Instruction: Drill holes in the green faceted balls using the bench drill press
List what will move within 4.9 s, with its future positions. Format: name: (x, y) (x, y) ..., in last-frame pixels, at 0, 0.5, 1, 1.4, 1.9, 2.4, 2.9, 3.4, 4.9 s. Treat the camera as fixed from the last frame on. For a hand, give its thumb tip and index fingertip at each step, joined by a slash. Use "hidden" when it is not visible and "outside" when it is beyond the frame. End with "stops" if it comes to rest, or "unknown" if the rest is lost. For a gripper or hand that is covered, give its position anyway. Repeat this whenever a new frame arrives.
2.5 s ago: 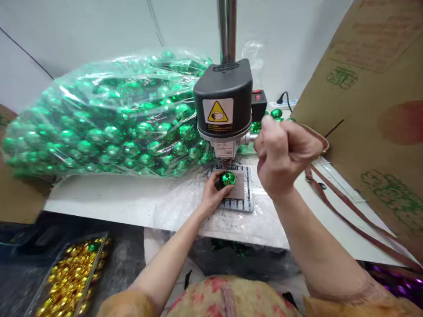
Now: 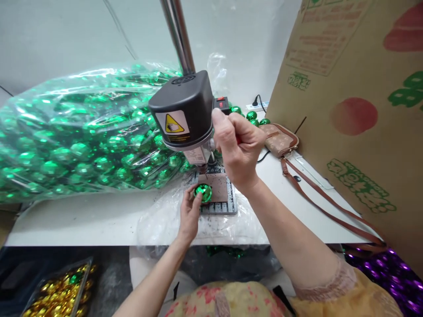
drill press feed lever: (223, 144) (218, 144) (218, 144) (217, 145) (217, 148) (218, 151) (220, 152) (214, 148) (235, 140)
green faceted ball: (204, 194) (204, 182) (210, 184) (210, 185) (210, 185) (210, 186) (209, 185) (205, 202) hidden
left hand: (203, 193)/(200, 185) (205, 182)/(200, 175) (216, 189)/(209, 176) (216, 189)/(209, 177) (216, 189)/(209, 177) (216, 189)/(209, 177) (216, 190)/(209, 178) (214, 212)/(204, 198) (270, 145)/(270, 143)
right hand: (215, 113)/(227, 148) (215, 115)/(228, 149) (214, 114)/(227, 148) (216, 140)/(229, 169) (219, 150)/(234, 175) (218, 161)/(237, 181) (219, 168)/(238, 187) (215, 114)/(228, 151) (206, 114)/(234, 145)

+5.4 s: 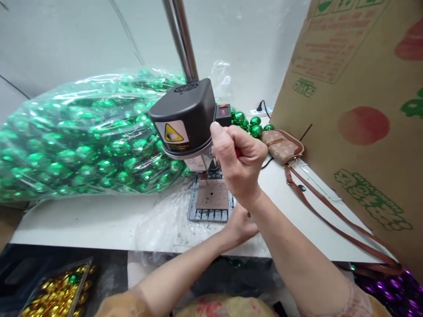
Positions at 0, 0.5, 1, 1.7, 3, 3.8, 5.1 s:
drill press feed lever: (218, 158) (215, 154) (215, 153) (215, 151) (216, 160) (214, 159) (236, 150)
green faceted ball: (250, 214) (198, 191) (206, 188) (210, 190) (211, 192) (210, 192) hidden
left hand: (270, 220)/(269, 207) (195, 189)/(194, 182) (211, 192)/(206, 181) (215, 195)/(208, 182) stops
right hand: (213, 127)/(232, 162) (215, 127)/(227, 163) (213, 127)/(226, 164) (211, 112)/(225, 150) (217, 170)/(238, 192) (217, 157)/(232, 185) (210, 123)/(232, 158)

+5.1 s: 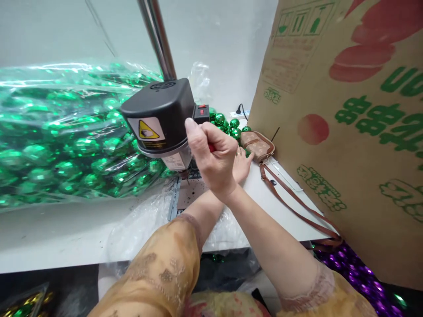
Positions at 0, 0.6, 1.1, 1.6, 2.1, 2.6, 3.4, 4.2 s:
drill press feed lever: (210, 148) (202, 154) (192, 153) (192, 153) (191, 153) (193, 156) (194, 160) (194, 161)
green faceted ball: hidden (249, 186) (183, 200) (187, 189) (192, 191) stops
right hand: (185, 122)/(208, 155) (188, 124)/(208, 156) (191, 127)/(203, 159) (191, 126)/(204, 158) (189, 131)/(202, 163) (195, 158)/(211, 181) (196, 167)/(216, 187) (194, 164)/(210, 188)

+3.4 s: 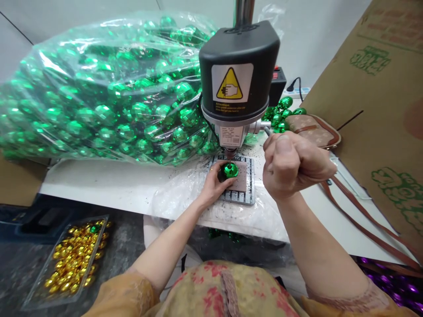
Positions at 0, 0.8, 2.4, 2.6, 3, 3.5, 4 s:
drill press feed lever: (268, 131) (271, 132) (311, 116) (315, 116) (285, 120) stops
green faceted ball: hidden hidden hidden (294, 151) (230, 185) (219, 168) (228, 170)
right hand: (277, 140)/(288, 170) (275, 136)/(281, 170) (294, 70)/(299, 122) (291, 72)/(304, 124) (298, 68)/(300, 124) (298, 71)/(296, 127) (301, 69)/(298, 129)

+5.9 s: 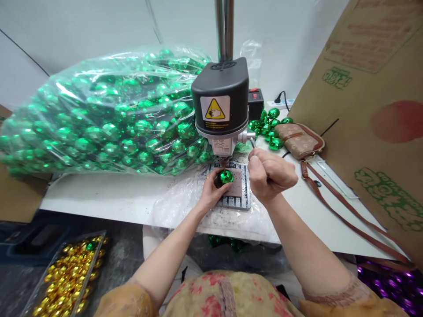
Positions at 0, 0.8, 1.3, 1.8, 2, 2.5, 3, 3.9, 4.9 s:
drill press feed lever: (253, 144) (257, 137) (268, 131) (279, 124) (281, 125) (259, 132) (259, 131) (255, 132) (250, 140)
green faceted ball: hidden hidden hidden (283, 145) (297, 170) (211, 185) (219, 176) (225, 178) (226, 177)
left hand: (232, 182)/(225, 169) (223, 254)/(233, 245) (289, 172)/(294, 171) (288, 153)/(293, 146) (298, 177)/(300, 165) (212, 186)/(207, 177) (221, 178)/(217, 167) (231, 181)/(225, 168) (232, 181)/(225, 170)
right hand: (248, 161)/(266, 181) (264, 89)/(274, 133) (261, 93)/(271, 131) (256, 92)/(273, 131) (259, 94)/(276, 132) (263, 96)/(269, 135) (262, 97)/(266, 137) (261, 95)/(268, 137) (255, 146)/(267, 172)

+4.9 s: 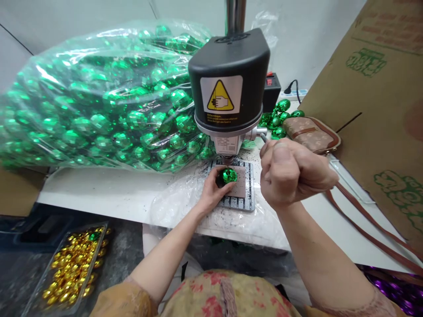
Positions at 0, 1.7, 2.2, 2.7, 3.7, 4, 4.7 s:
drill press feed lever: (264, 138) (275, 131) (307, 127) (311, 125) (277, 131) (279, 128) (274, 130)
green faceted ball: (229, 176) (242, 254) hidden hidden hidden hidden hidden
green faceted ball: hidden hidden hidden hidden (219, 171) (222, 173) (228, 175)
left hand: (235, 181)/(228, 168) (239, 262)/(249, 259) unknown
right hand: (273, 147)/(283, 180) (298, 83)/(284, 142) (285, 84)/(298, 139) (293, 79)/(298, 138) (297, 87)/(283, 143) (299, 85)/(286, 143) (290, 99)/(282, 150)

